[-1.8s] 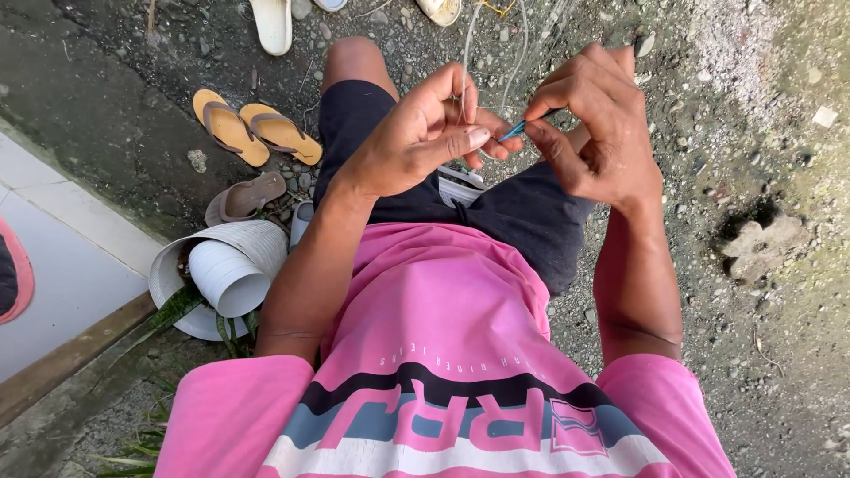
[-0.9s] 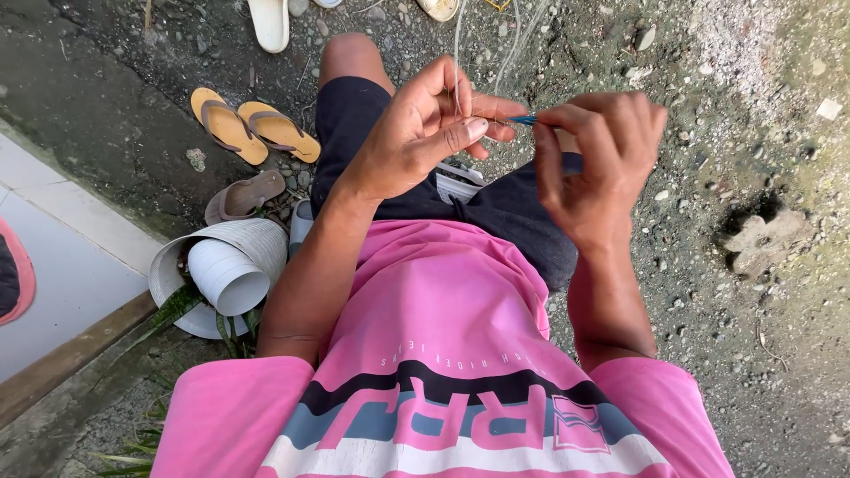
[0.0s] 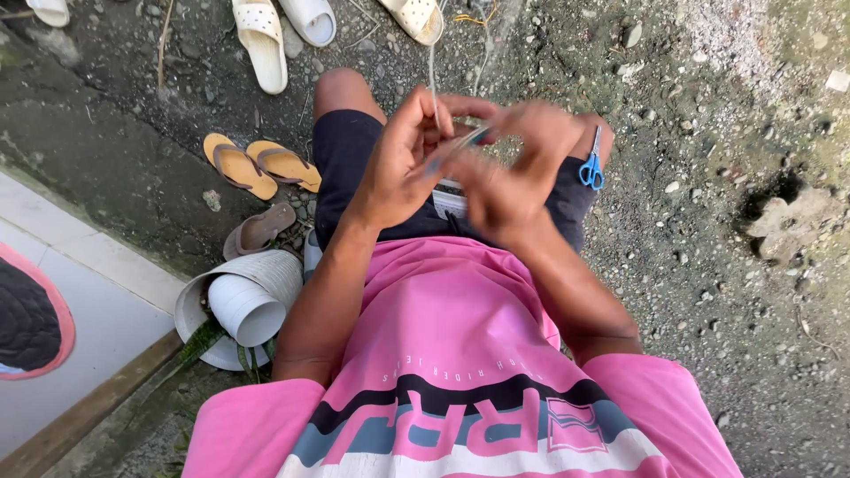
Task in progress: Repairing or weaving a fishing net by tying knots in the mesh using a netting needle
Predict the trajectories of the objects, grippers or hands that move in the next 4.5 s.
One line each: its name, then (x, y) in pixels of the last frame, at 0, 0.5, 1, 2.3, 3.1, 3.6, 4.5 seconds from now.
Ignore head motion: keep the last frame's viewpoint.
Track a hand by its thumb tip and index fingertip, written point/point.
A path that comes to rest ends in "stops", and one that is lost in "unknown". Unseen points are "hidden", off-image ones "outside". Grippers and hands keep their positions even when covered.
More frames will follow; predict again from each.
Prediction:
blue netting needle: (458, 146) (466, 142) (479, 135) (530, 6) outside (534, 212) (506, 145)
clear fishing net with edge cord: (437, 113) (380, 120) (400, 116) (403, 98) (386, 94) (413, 128) (425, 117)
left hand: (462, 143)/(446, 138) (402, 102)/(395, 123) (434, 120)/(413, 127) (429, 91)/(406, 103) (413, 92)/(391, 96) (452, 147)/(417, 141) (450, 124)/(446, 136)
right hand: (460, 179)/(458, 161) (495, 171)/(468, 182) (471, 140)/(459, 112) (493, 11)/(483, 26) (506, 13)/(496, 24) (518, 251)/(481, 190) (493, 131)/(500, 128)

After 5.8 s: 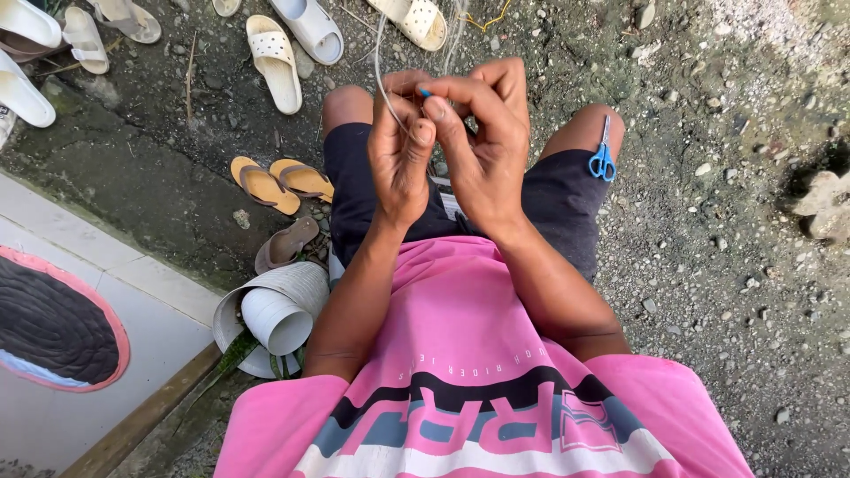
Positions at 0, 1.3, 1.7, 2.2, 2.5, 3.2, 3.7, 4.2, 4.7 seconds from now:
blue netting needle: (426, 94) (503, 124) (515, 112) (508, 120) (517, 129) (559, 143) (557, 143) (559, 148) (568, 163)
clear fishing net with edge cord: (401, 122) (397, 128) (399, 123) (401, 122) (418, 133) (455, 148) (453, 152) (474, 151) (479, 151)
left hand: (422, 128)/(429, 128) (421, 122)/(405, 132) (425, 123)/(400, 125) (423, 121)/(399, 123) (439, 123)/(417, 125) (467, 151)/(452, 139) (460, 149)/(444, 137) (480, 133)/(470, 121) (505, 158)/(499, 141)
right hand: (436, 102)/(428, 82) (462, 153)/(452, 108) (474, 104)/(481, 105) (460, 116)/(462, 115) (481, 112)/(487, 120) (522, 135)/(524, 146) (506, 144)/(509, 142) (532, 126)/(535, 131) (544, 139)/(548, 142)

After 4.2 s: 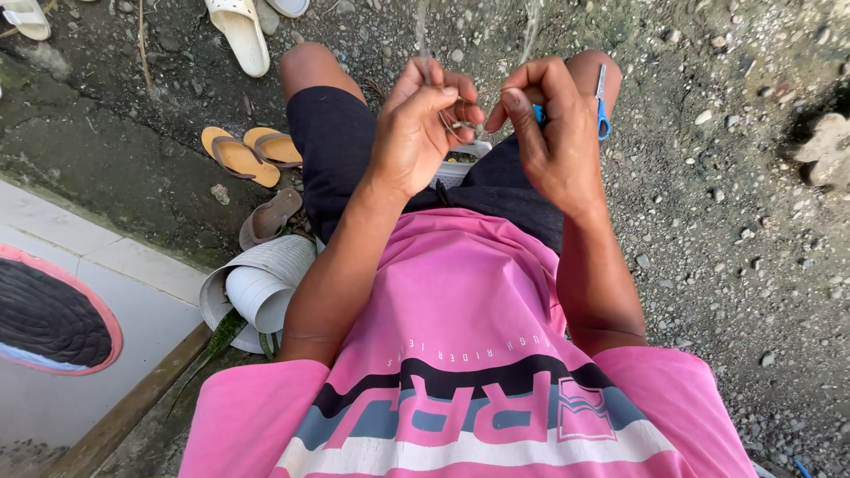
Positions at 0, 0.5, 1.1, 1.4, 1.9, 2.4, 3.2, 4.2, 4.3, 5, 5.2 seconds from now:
blue netting needle: (538, 114) (549, 130) (586, 125) (400, 200) (301, 157) (279, 160) (255, 158) (279, 169) (280, 170) (267, 155) (285, 156)
small blue-handled scissors: (600, 104) (600, 104) (600, 104) (600, 104) (600, 104) (636, 103) (524, 123) (517, 106) (517, 105) (535, 82) (492, 106)
clear fishing net with edge cord: (445, 119) (450, 120) (436, 117) (444, 120) (412, 125) (408, 133) (383, 130) (390, 111) (390, 112) (385, 114) (400, 111)
left hand: (452, 97)/(440, 84) (479, 128)/(471, 108) (467, 125)/(458, 108) (483, 150)/(473, 107) (401, 115)/(428, 104) (385, 118)/(424, 114) (366, 101)/(405, 109) (388, 100)/(434, 109) (389, 99)/(434, 108) (370, 90)/(421, 101) (388, 94)/(431, 97)
right hand: (507, 89)/(511, 95) (521, 104)/(526, 107) (530, 113)/(541, 94) (439, 186)/(456, 172) (521, 159)/(519, 145) (630, 116)/(642, 110) (493, 132)/(489, 115) (488, 105)/(506, 112) (488, 101)/(506, 115) (505, 65)/(518, 63) (446, 99)/(468, 58)

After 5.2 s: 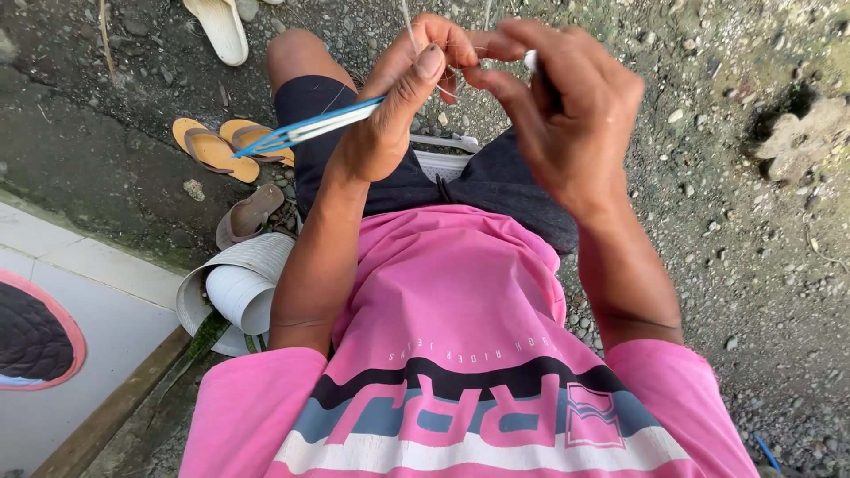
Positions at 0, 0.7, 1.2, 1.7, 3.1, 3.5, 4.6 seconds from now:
blue netting needle: (313, 127) (342, 149) (355, 163) (344, 157) (374, 162) (311, 120) (323, 88)
small blue-handled scissors: (537, 77) (530, 88) (525, 95) (521, 89) (504, 76) (617, 66) (613, 105)
clear fishing net with edge cord: (436, 82) (411, 11) (432, 69) (435, 79) (436, 63) (425, 80) (426, 56)
left hand: (434, 59)/(467, 69) (452, 58)/(469, 92) (451, 54)/(469, 71) (447, 58)/(461, 71) (461, 58)/(477, 74) (425, 45)/(437, 59) (431, 25)/(441, 46)
right hand: (483, 71)/(508, 28) (441, 30)/(468, 61) (503, 82)/(512, 75) (507, 80)/(513, 79) (483, 69)/(519, 92) (635, 25)/(620, 46) (584, 66)/(636, 6)

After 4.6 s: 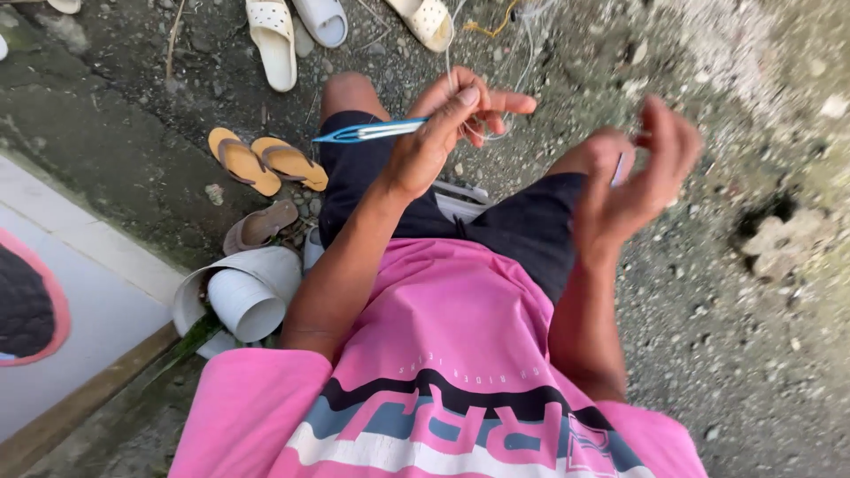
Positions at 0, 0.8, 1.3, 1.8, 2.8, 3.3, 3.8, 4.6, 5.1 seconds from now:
blue netting needle: (376, 130) (593, 133) (539, 140) (571, 154) (681, 202) (586, 151) (596, 126) (610, 89) (544, 168)
clear fishing net with edge cord: (465, 119) (443, 127) (455, 137) (448, 123) (457, 136) (462, 132) (449, 134) (446, 134) (432, 127)
left hand: (474, 98)/(477, 114) (480, 139)/(470, 121) (496, 146)/(484, 130) (484, 134)/(464, 126) (503, 148)/(486, 128) (509, 139)/(487, 120) (499, 139)/(478, 122) (495, 130)/(477, 122) (486, 131)/(454, 110)
right hand: (591, 148)/(636, 110) (604, 143)/(598, 144) (526, 136)/(539, 126) (447, 368)/(417, 380) (659, 193)/(635, 185) (534, 141)/(527, 141) unknown

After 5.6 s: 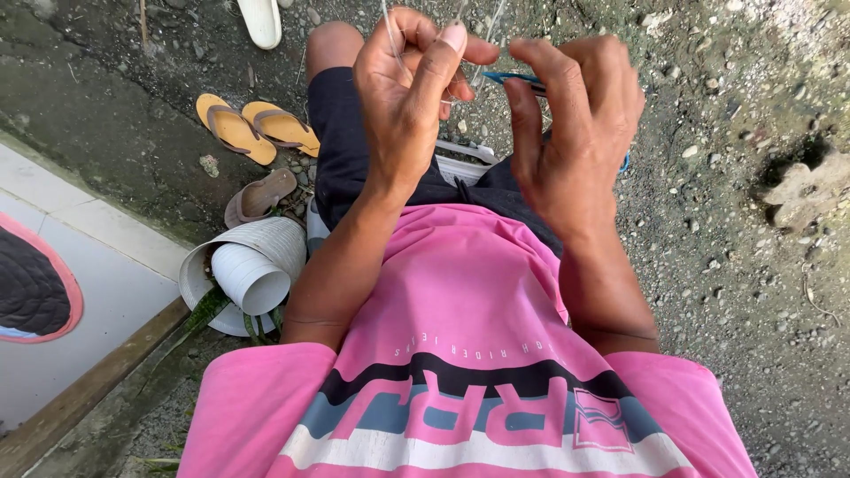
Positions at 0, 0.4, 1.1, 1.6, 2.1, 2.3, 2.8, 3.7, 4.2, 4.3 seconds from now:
blue netting needle: (521, 82) (496, 54) (566, 74) (573, 30) (544, 20) (507, 33) (515, 41) (454, 181) (660, 274) (570, 235)
clear fishing net with edge cord: (409, 73) (434, 66) (445, 77) (435, 82) (426, 97) (415, 93) (412, 97) (404, 73) (429, 48) (441, 71)
left hand: (457, 28)/(437, 54) (469, 27)/(468, 53) (504, 79)/(483, 76) (509, 90)/(474, 64) (438, 40)/(449, 63) (412, 41)/(427, 60) (416, 58)/(424, 66) (455, 107)/(426, 81) (512, 91)/(459, 80) (525, 109)/(470, 86)
right hand: (518, 73)/(523, 37) (515, 66)/(521, 21) (530, 99)/(571, 59) (512, 54)/(506, 62) (557, 25)/(528, 13) (512, 32)/(501, 25) (498, 37)/(493, 33) (432, 234)/(453, 223) (696, 375)/(717, 382) (536, 375)/(519, 385)

